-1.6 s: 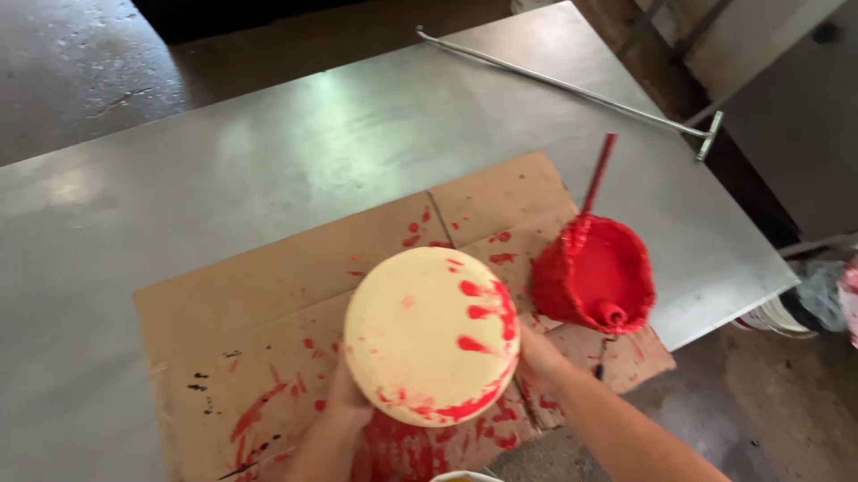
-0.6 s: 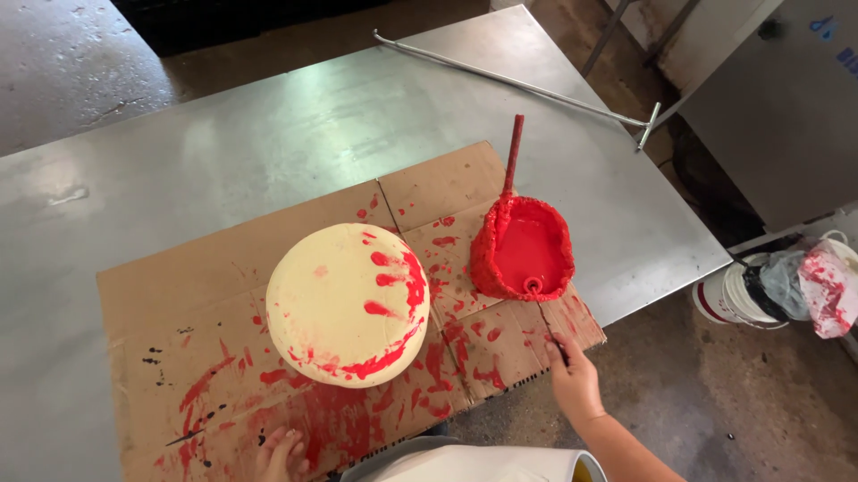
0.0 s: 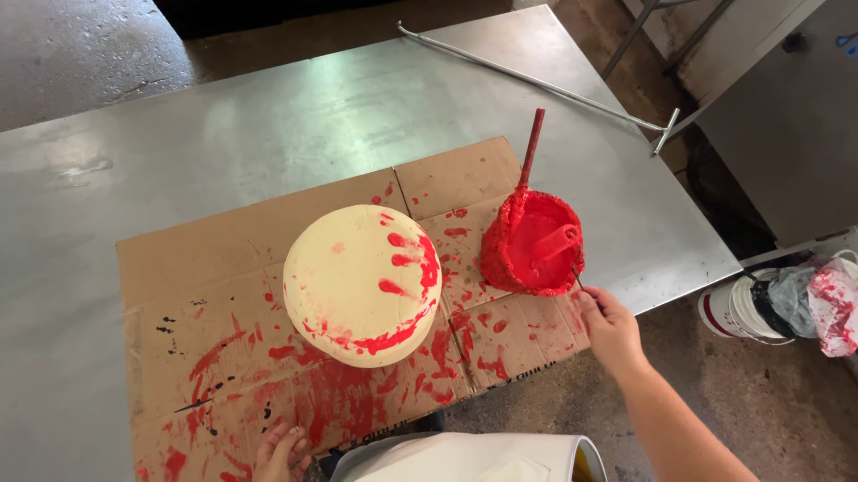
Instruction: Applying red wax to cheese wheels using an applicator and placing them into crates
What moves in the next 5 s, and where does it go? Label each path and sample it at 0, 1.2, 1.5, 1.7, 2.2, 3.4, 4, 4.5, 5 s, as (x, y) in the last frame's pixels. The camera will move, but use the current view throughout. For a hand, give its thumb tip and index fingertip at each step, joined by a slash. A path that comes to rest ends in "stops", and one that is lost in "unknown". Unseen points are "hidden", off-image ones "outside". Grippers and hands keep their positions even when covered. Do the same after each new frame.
small red wax roller with black handle: (558, 244) (530, 222) (534, 218) (539, 221) (539, 217) (560, 227) (560, 234) (539, 230) (558, 228)
left hand: (295, 423)/(285, 429) (286, 436)/(279, 441) (290, 435)/(281, 437) (287, 434)/(279, 439) (291, 438)/(284, 439) (292, 435)/(287, 436) (296, 429)/(294, 429) (286, 436)/(282, 431) (258, 374)/(243, 352)
right hand: (582, 295)/(575, 294) (553, 264)/(548, 266) (554, 261)/(551, 262) (561, 264)/(556, 265) (557, 259)/(554, 259) (583, 274)/(566, 279) (586, 283)/(580, 287) (562, 274)/(559, 278) (580, 275)/(575, 282)

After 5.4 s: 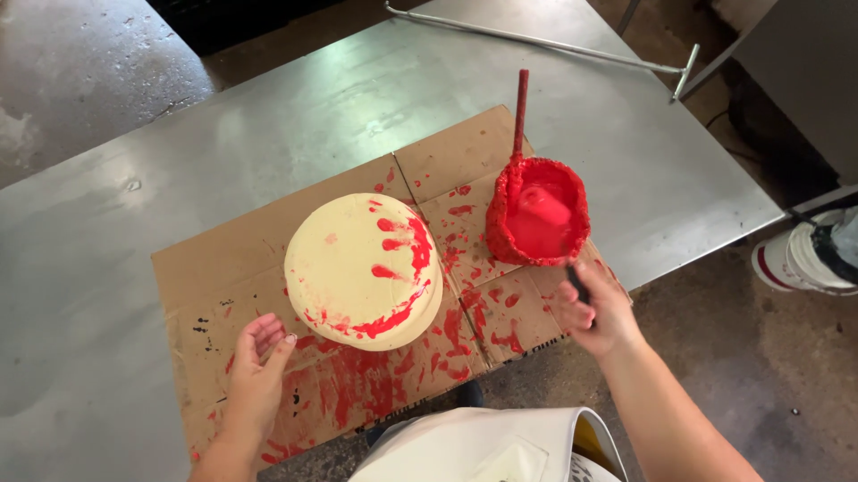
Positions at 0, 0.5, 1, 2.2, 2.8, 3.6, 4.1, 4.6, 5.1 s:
cheese wheel partly coated in red wax: (361, 268) (361, 268) (361, 268) (348, 276) (351, 276) (358, 278) (368, 279) (359, 286) (354, 288)
small red wax roller with black handle: (546, 208) (411, 224) (359, 204) (427, 259) (429, 264) (408, 230) (436, 234) (405, 218) (350, 201)
left hand: (289, 338)/(274, 318) (308, 317)/(283, 292) (272, 347)/(259, 324) (308, 250)/(288, 217) (310, 249)/(293, 220) (317, 254)/(297, 226) (326, 255)/(300, 239) (316, 296)/(287, 299) (311, 300)/(282, 296)
right hand: (576, 265)/(567, 266) (475, 278)/(468, 258) (419, 248)/(416, 244) (471, 299)/(459, 291) (474, 300)/(460, 294) (469, 271)/(454, 268) (481, 280)/(468, 274) (462, 257)/(449, 251) (419, 223)/(407, 220)

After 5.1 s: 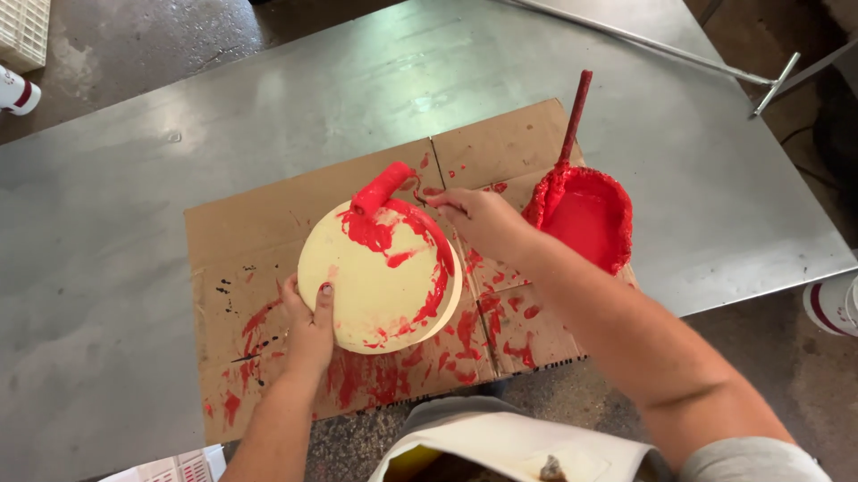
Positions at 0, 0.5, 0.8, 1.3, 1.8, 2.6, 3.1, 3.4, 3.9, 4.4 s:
small red wax roller with black handle: (381, 189) (432, 208) (465, 269) (462, 285) (460, 271) (471, 272) (467, 300) (452, 216) (441, 206) (381, 185)
left hand: (331, 282)/(303, 272) (329, 280)/(302, 272) (325, 282)/(298, 275) (325, 283)/(300, 277) (335, 301)/(307, 298) (356, 358)/(336, 286) (352, 334)/(350, 285) (384, 335)/(359, 282) (404, 330)/(369, 277) (405, 334)/(368, 279)
right hand: (451, 222)/(438, 215) (488, 252)/(473, 244) (507, 313)/(494, 308) (508, 330)/(492, 320) (522, 307)/(506, 285) (524, 313)/(506, 299) (510, 338)/(494, 331) (501, 265)/(485, 260) (499, 256)/(489, 234) (473, 228)/(430, 193)

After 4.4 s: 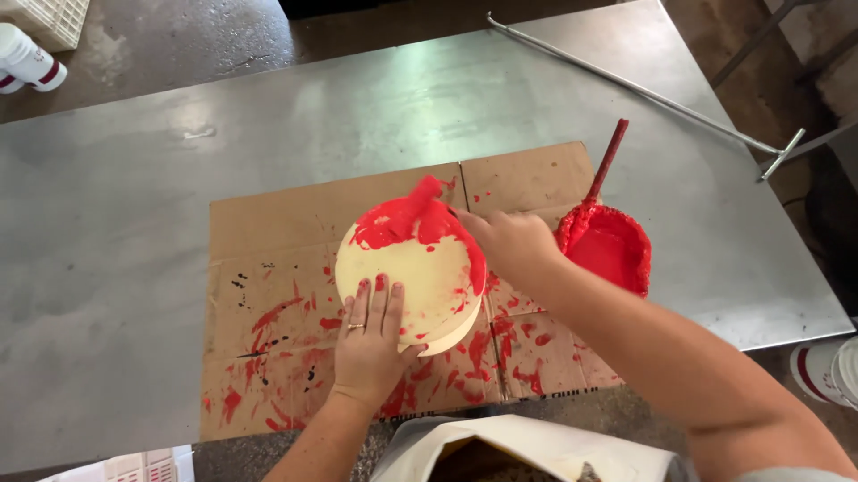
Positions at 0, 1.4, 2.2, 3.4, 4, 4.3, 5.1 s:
small red wax roller with black handle: (420, 199) (496, 279) (496, 252) (487, 248) (495, 246) (505, 285) (498, 283)
left hand: (420, 347)/(397, 287) (391, 341)/(396, 286) (426, 341)/(404, 284) (422, 338)/(398, 287) (428, 343)/(403, 288) (428, 343)/(405, 290) (408, 338)/(396, 292)
right hand: (501, 251)/(464, 213) (522, 338)/(511, 323) (530, 310)/(519, 292) (516, 312)/(511, 293) (536, 308)/(530, 302) (540, 342)/(530, 347) (529, 326)/(522, 356)

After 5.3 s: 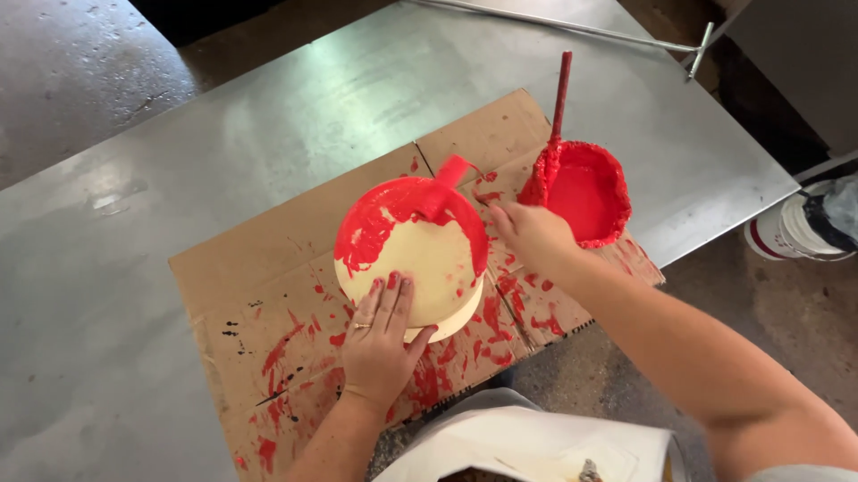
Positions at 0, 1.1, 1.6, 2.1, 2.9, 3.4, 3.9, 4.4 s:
cheese wheel partly coated in red wax: (410, 253) (423, 244) (427, 239) (418, 246) (420, 254) stops
small red wax roller with black handle: (441, 187) (488, 214) (493, 250) (495, 234) (492, 228) (489, 223) (473, 209) (490, 229)
left hand: (432, 324)/(408, 282) (440, 321)/(408, 273) (436, 320)/(396, 270) (308, 286)/(355, 279) (335, 333)/(378, 322) (323, 348)/(363, 334) (311, 379)/(348, 367) (306, 392)/(340, 377)
right hand: (496, 212)/(507, 239) (509, 257)/(513, 289) (509, 295)/(511, 324) (516, 272)/(520, 304) (514, 263)/(529, 296) (529, 259)/(541, 286) (522, 234)/(544, 252) (562, 247)/(573, 241)

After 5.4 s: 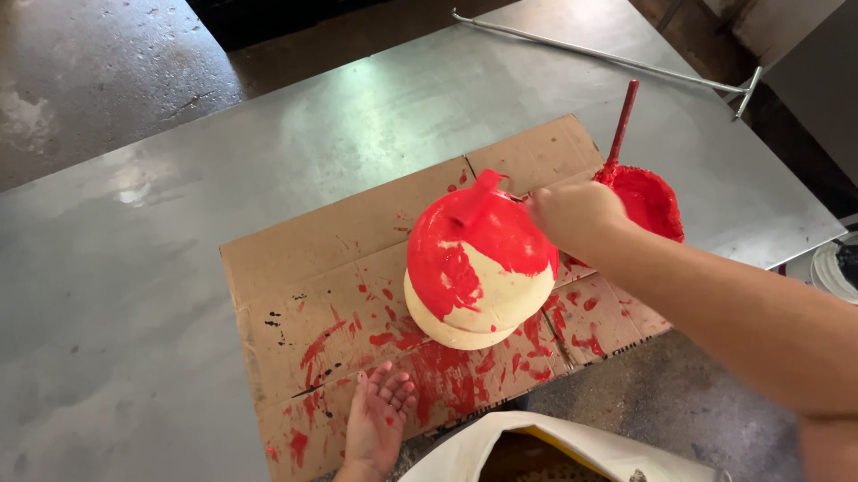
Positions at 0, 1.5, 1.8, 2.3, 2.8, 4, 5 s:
cheese wheel partly coated in red wax: (481, 261) (481, 261) (477, 257) (484, 263) (468, 281) stops
small red wax roller with black handle: (475, 198) (557, 284) (554, 255) (547, 251) (522, 260) (567, 261) (518, 244)
left hand: (360, 375)/(389, 367) (355, 236)/(383, 240) (372, 203)/(406, 216) (377, 215)/(413, 224) (342, 293)/(394, 289) (378, 386)/(407, 370) (342, 434)/(375, 413)
right hand: (595, 226)/(563, 218) (565, 338)/(559, 368) (565, 311)/(560, 337) (571, 296)/(571, 322) (553, 301)/(563, 323) (613, 305)/(594, 313) (582, 281)/(559, 260)

